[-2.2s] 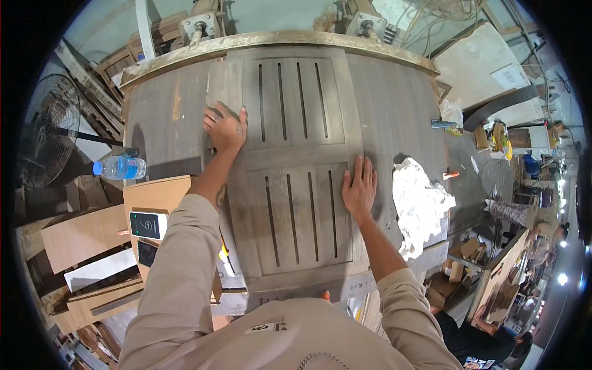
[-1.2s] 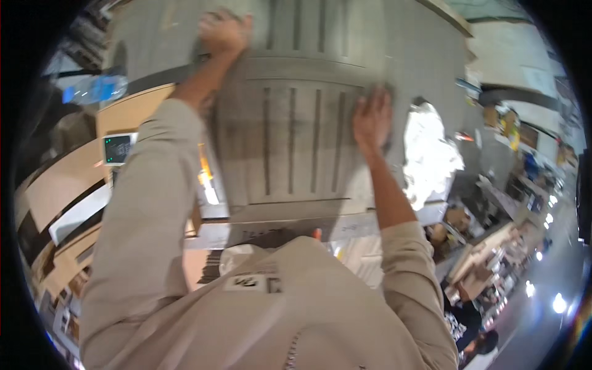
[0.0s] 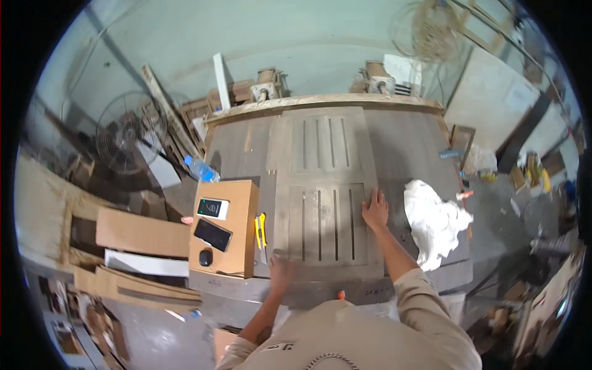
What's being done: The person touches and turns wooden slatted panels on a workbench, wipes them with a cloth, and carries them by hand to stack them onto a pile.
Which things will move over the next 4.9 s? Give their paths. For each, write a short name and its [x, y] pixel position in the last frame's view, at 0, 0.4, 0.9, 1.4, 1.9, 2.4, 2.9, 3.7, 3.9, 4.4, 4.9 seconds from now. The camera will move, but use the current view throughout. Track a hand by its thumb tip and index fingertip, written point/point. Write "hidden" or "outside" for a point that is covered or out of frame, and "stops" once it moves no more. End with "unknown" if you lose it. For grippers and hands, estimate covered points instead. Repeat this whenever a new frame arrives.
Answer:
slatted wooden panel: [326, 179] [332, 181] [335, 176] [331, 212] [345, 201] [355, 205] [350, 203] [357, 209] [347, 198] [385, 191] [508, 280]
left hand: [292, 264]/[274, 251] [273, 241]/[271, 246] [261, 239]/[239, 251] [306, 279]/[286, 279] [355, 291]/[357, 293] [312, 276]/[304, 283] [364, 342]/[355, 328] [331, 267]/[329, 277] [339, 253]/[339, 266] [339, 241]/[341, 254] [352, 258]/[367, 237]
right hand: [368, 203]/[379, 190] [365, 247]/[381, 233] [345, 262]/[360, 250] [336, 279]/[343, 269] [406, 262]/[406, 245] [404, 245]/[406, 237] [390, 241]/[391, 233] [401, 243]/[404, 237] [391, 242]/[397, 236] [402, 295]/[419, 272] outside

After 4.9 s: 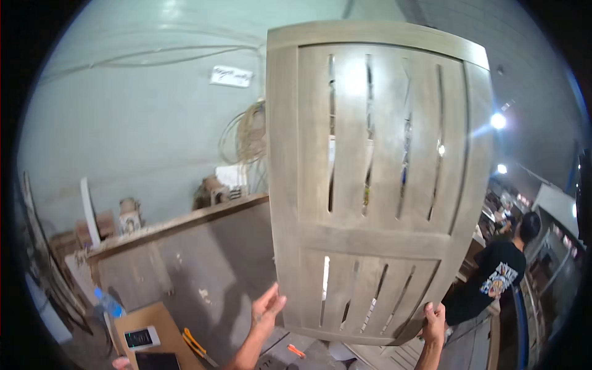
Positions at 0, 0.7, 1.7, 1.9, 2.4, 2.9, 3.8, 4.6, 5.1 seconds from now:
slatted wooden panel: [370, 236] outside hidden hidden hidden outside outside hidden hidden
slatted wooden panel: [388, 356] [388, 356] [388, 356] [388, 356] [388, 356] [388, 356] [402, 341] [402, 338] [417, 329]
left hand: [281, 298]/[278, 285] [383, 355]/[366, 358] outside outside outside outside [331, 356]/[321, 361] [355, 354]/[349, 361] [390, 347]/[387, 347]
right hand: [426, 309]/[422, 304] outside unknown

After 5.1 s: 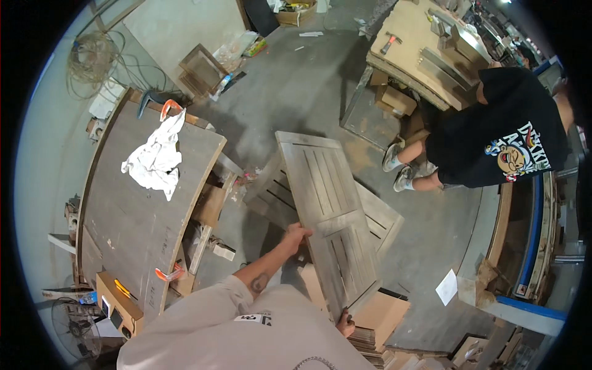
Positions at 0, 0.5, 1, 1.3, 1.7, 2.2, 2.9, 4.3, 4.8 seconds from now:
slatted wooden panel: [331, 222] [237, 208] [124, 215] [109, 215] [100, 224] [109, 225] stops
small dark sandpaper piece: hidden hidden hidden hidden hidden [165, 205] hidden [154, 196] [139, 189]
left hand: [313, 231]/[311, 228] [206, 249]/[206, 237] [125, 252]/[129, 246] [115, 247]/[119, 241] [124, 268]/[122, 267] [153, 271]/[147, 267] [158, 276]/[152, 273] [127, 255]/[128, 263] [114, 246]/[111, 254]
right hand: [346, 311]/[347, 321] [375, 251]/[362, 243] [196, 200]/[203, 187] [155, 222]/[164, 210] [158, 237]/[167, 241] [164, 216]/[165, 199] [166, 224]/[159, 206] [152, 209]/[156, 189] [137, 202]/[141, 181]

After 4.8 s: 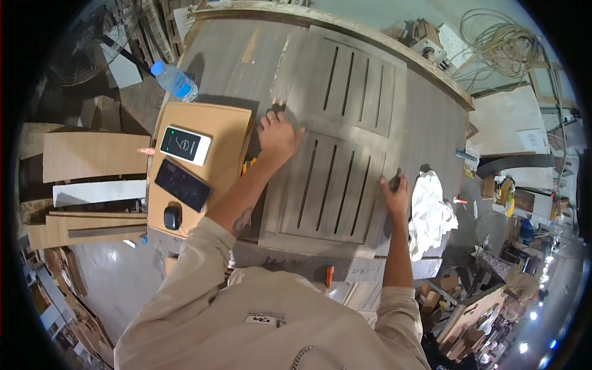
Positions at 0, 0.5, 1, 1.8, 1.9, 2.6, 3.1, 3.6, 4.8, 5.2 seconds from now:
white cloth: [430, 215] [430, 215] [430, 215] [430, 215] [430, 215] [430, 215] [430, 215] [430, 215] [429, 115] [419, 116]
small dark sandpaper piece: [395, 181] [394, 158] hidden hidden hidden hidden hidden hidden hidden hidden
left hand: [302, 130]/[279, 115] [309, 94]/[286, 76] [313, 92]/[287, 76] [307, 92]/[281, 78] [307, 93]/[283, 78] [307, 89]/[281, 75] [307, 90]/[280, 76] [308, 86]/[281, 72] [304, 90]/[278, 75] [304, 91]/[277, 76]
right hand: [381, 182]/[401, 177] [382, 155]/[401, 150] [389, 128]/[404, 124] [389, 127]/[399, 118] [389, 127]/[399, 119] [388, 125]/[400, 116] [389, 125]/[400, 117] [388, 122]/[399, 114] [413, 80]/[410, 72] [407, 79]/[398, 71]

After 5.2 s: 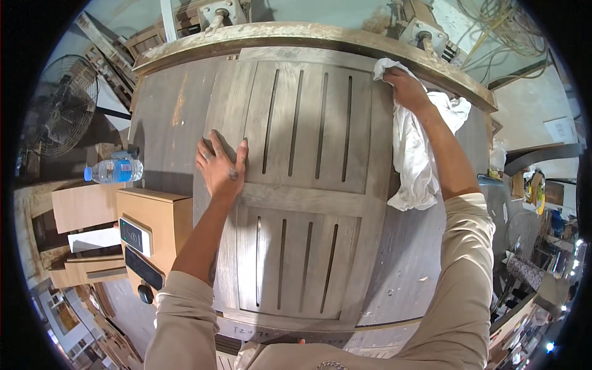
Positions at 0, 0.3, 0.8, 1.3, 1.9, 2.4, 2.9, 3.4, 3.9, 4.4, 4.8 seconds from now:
slatted wooden panel: [301, 199] [301, 199] [301, 199] [301, 199] [301, 199] [289, 206] [257, 256] outside outside outside [342, 331]
white cloth: [418, 139] [420, 140] [420, 147] [421, 175] [427, 275] stops
small dark sandpaper piece: hidden hidden hidden hidden hidden [370, 298] [355, 313] hidden hidden hidden hidden
left hand: [243, 146]/[209, 135] [242, 146]/[209, 135] [245, 146]/[211, 134] [247, 144]/[213, 133] [249, 236]/[231, 213] [243, 288]/[229, 271] [176, 315]/[174, 318] outside [258, 340]/[261, 336] [276, 316]/[285, 303] [293, 303]/[305, 293]
right hand: [395, 86]/[381, 77] [402, 87]/[388, 81] [444, 124]/[444, 121] [407, 190]/[418, 181] [415, 284]/[429, 277] [358, 304]/[377, 297] [351, 316]/[360, 308] [315, 333]/[320, 319] outside outside outside

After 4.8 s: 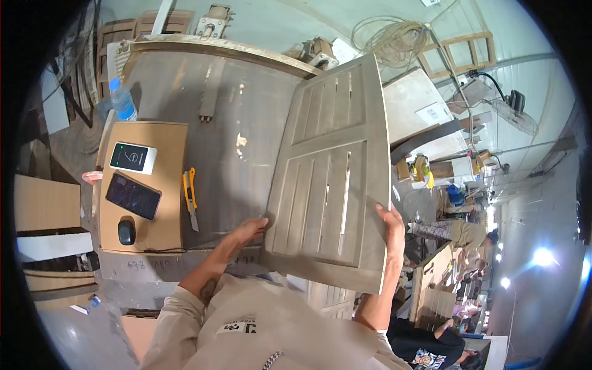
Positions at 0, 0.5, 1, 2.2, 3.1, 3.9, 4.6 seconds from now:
slatted wooden panel: [328, 143] [305, 143] [376, 232] outside outside outside outside
left hand: [267, 218]/[269, 221] [255, 201]/[266, 219] [291, 207]/[298, 220] outside [244, 362]/[238, 356] [217, 267]/[215, 263] [279, 288]/[270, 287]
right hand: [380, 208]/[375, 194] [368, 200]/[362, 188] [395, 298]/[414, 265] outside outside/[162, 364] [275, 338]/[270, 338] [298, 345]/[295, 349]

